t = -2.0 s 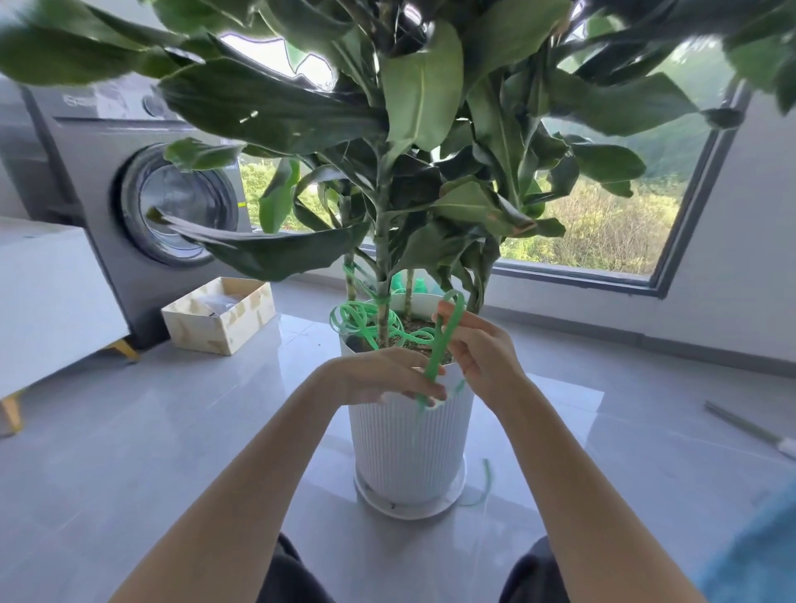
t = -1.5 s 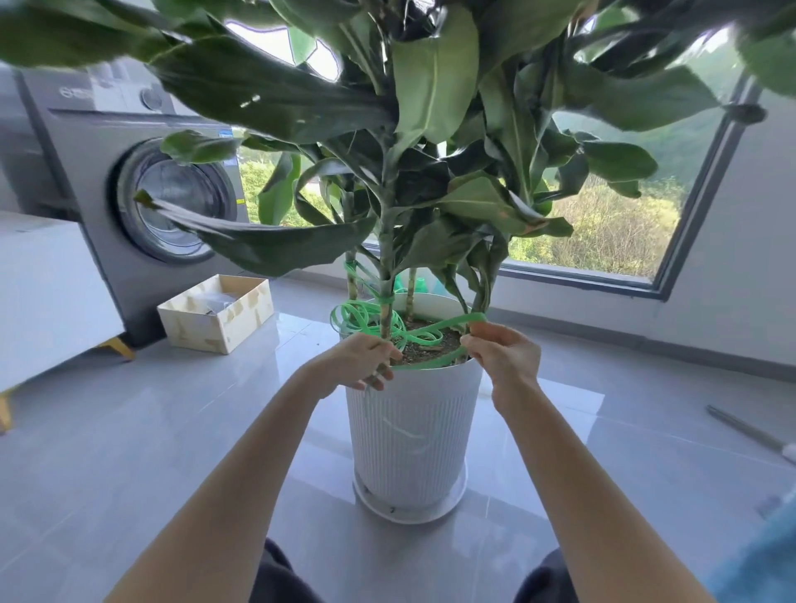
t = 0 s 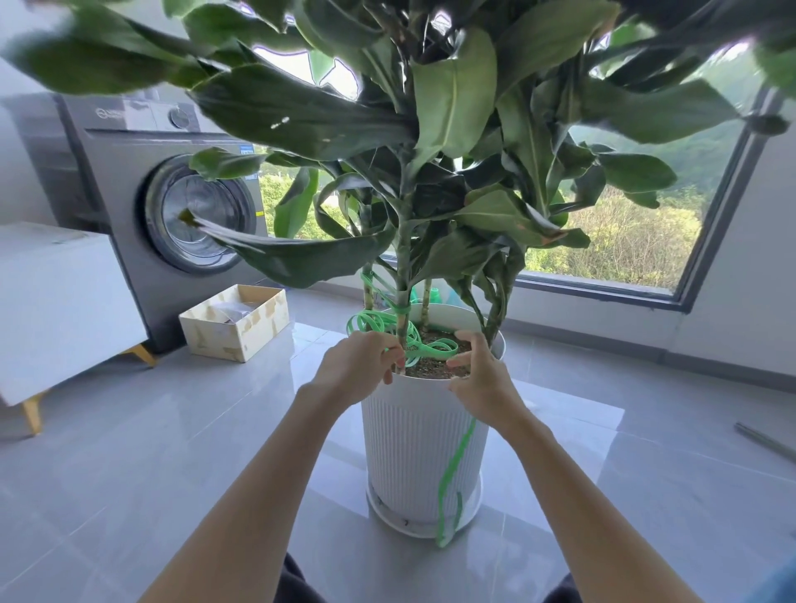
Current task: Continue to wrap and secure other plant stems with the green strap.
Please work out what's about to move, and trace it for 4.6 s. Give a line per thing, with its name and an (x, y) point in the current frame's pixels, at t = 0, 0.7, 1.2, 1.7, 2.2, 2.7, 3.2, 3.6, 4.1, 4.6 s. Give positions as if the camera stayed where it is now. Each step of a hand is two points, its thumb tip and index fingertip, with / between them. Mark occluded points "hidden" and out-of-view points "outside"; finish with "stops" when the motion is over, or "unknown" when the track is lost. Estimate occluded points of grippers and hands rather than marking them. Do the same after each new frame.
green strap: (469, 430) (479, 438) (434, 452) (465, 417) (445, 397) (441, 389) (445, 387) (450, 389) (455, 394) (460, 394)
left hand: (396, 346)/(400, 368) (395, 341)/(393, 353) (392, 325)/(395, 327) (385, 320)/(387, 314) (391, 313)/(390, 315) (392, 314)/(392, 319) (400, 325)/(387, 316) (401, 320)/(390, 314) (405, 313)/(390, 315) (406, 311)/(391, 314)
right hand: (458, 381)/(453, 338) (441, 350)/(436, 334) (418, 326)/(411, 330) (436, 310)/(434, 316) (411, 314)/(409, 312) (421, 317)/(417, 315) (428, 317)/(420, 313) (429, 318)/(421, 315) (431, 319)/(425, 317) (433, 322)/(424, 321)

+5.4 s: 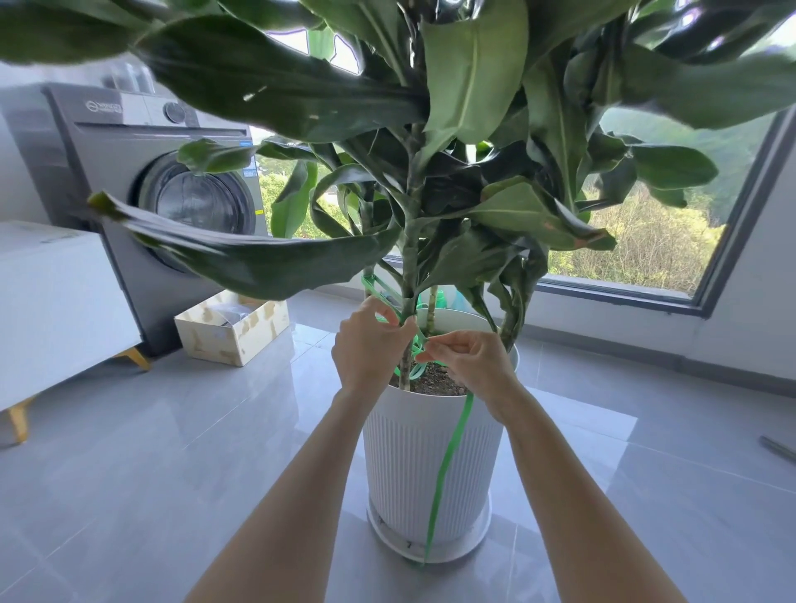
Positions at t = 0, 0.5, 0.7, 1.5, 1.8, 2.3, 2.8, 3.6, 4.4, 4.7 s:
green strap: (465, 410) (478, 434) (504, 433) (440, 435) (383, 420) (357, 459) (381, 413) (363, 417) (363, 405) (368, 395)
left hand: (410, 313)/(395, 319) (412, 310)/(400, 339) (411, 309)/(400, 335) (413, 329)/(406, 344) (415, 330)/(409, 337) (413, 330)/(408, 336) (412, 331)/(407, 337) (397, 329)/(393, 333) stops
right hand: (426, 344)/(422, 347) (437, 365)/(435, 378) (442, 383)/(437, 397) (446, 424)/(424, 422) (464, 353)/(448, 351) (418, 315)/(418, 317) stops

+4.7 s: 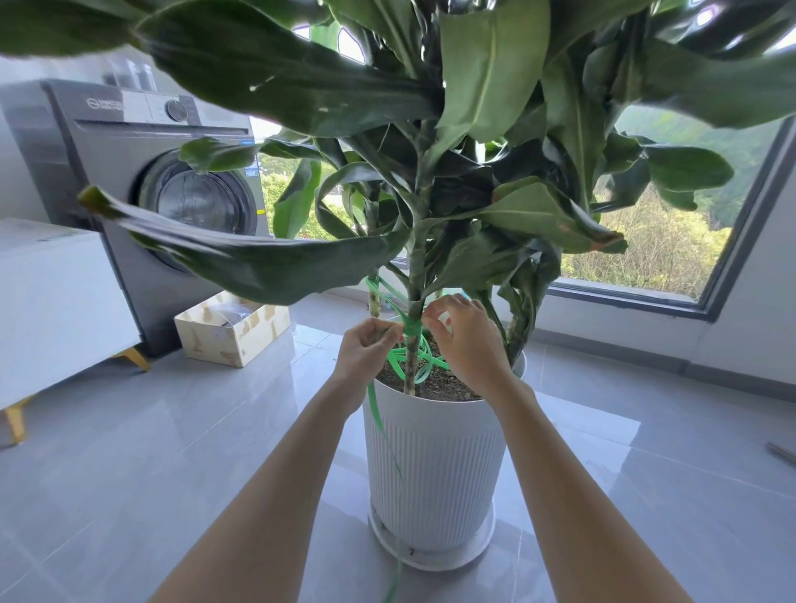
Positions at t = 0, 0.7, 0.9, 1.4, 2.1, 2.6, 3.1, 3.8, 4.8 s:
green strap: (373, 400) (413, 328) (413, 328) (414, 327) (414, 328) (419, 328) (451, 331) (518, 454) (511, 469)
left hand: (402, 327)/(403, 333) (422, 315)/(412, 319) (411, 322)/(408, 319) (405, 321)/(412, 311) (403, 324)/(415, 316) (404, 324)/(417, 320) (407, 325)/(414, 317) (416, 338)/(422, 328) (475, 331)/(467, 330)
right hand: (426, 313)/(425, 317) (426, 312)/(427, 316) (426, 312)/(428, 315) (457, 321)/(453, 320) (428, 324)/(427, 314) (436, 330)/(443, 338) (470, 331)/(497, 358) (532, 381)/(522, 402) (521, 375)/(511, 390)

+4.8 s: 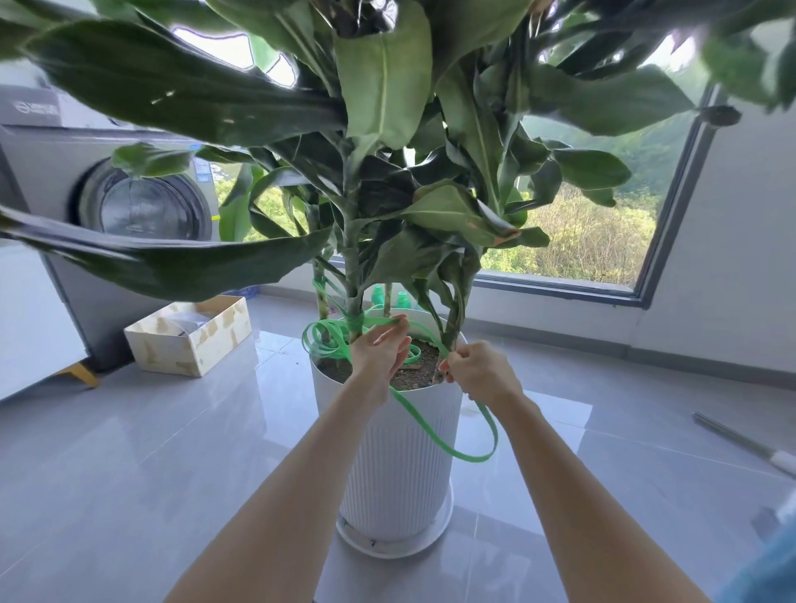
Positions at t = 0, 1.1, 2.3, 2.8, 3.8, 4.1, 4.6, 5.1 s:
green strap: (448, 448) (438, 404) (436, 322) (462, 411) (444, 341) (434, 342) (411, 342) (407, 339)
left hand: (412, 322)/(405, 322) (421, 311)/(414, 315) (402, 339)/(406, 336) (383, 340)/(392, 337) (432, 346)/(434, 359) (409, 345)/(410, 365) (372, 345)/(365, 347) (369, 345)/(365, 345)
right hand: (456, 361)/(447, 375) (445, 318)/(435, 319) (466, 333)/(466, 335) (456, 376)/(447, 396) (451, 491)/(429, 459) (471, 431)/(448, 424) (466, 367)/(466, 327) (457, 360)/(454, 318)

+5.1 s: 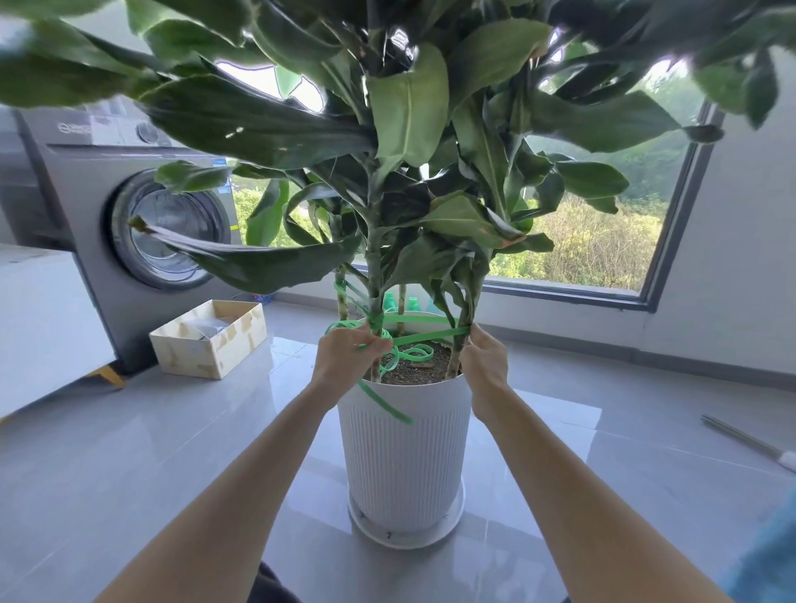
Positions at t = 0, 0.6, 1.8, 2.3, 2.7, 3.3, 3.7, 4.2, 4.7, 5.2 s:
green strap: (423, 336) (415, 333) (412, 326) stops
left hand: (388, 341)/(384, 341) (379, 333)/(378, 338) (371, 326)/(367, 331) (369, 326)/(365, 332) (369, 326)/(363, 332) (368, 324)/(367, 323) (364, 323)/(359, 319) (367, 328)/(363, 320) (368, 325)/(371, 312) (370, 324)/(383, 311)
right hand: (468, 355)/(465, 318) (462, 358)/(470, 321) (453, 360)/(468, 323) (454, 358)/(469, 323) (452, 356)/(467, 322) (450, 361)/(468, 323) stops

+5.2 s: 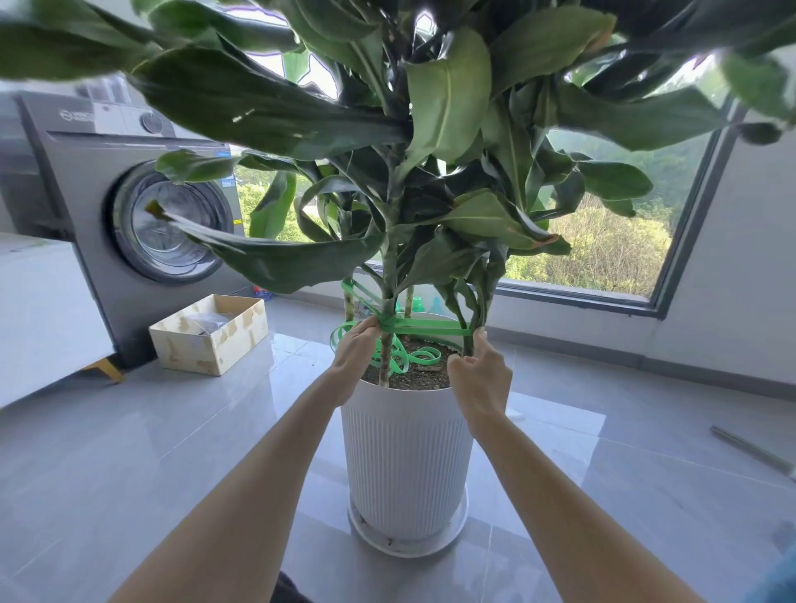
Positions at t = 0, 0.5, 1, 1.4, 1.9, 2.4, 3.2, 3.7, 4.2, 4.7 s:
green strap: (423, 328) (412, 326) (398, 323) (401, 324) (403, 325) (404, 325) (404, 323) (408, 324) (420, 324) (430, 327)
left hand: (379, 326)/(393, 312) (373, 326)/(372, 320) (382, 325)/(377, 316) (384, 330)/(375, 319) (384, 330)/(375, 317) (384, 327)/(381, 313) (385, 323)/(387, 309) stops
right hand: (459, 367)/(480, 324) (449, 325)/(434, 311) (417, 306)/(396, 308) (397, 308)/(398, 310) (409, 314)/(401, 312) (427, 318)/(415, 315) (421, 312)/(430, 326) (450, 322)/(436, 328) (467, 312)/(453, 325) (482, 318)/(461, 320)

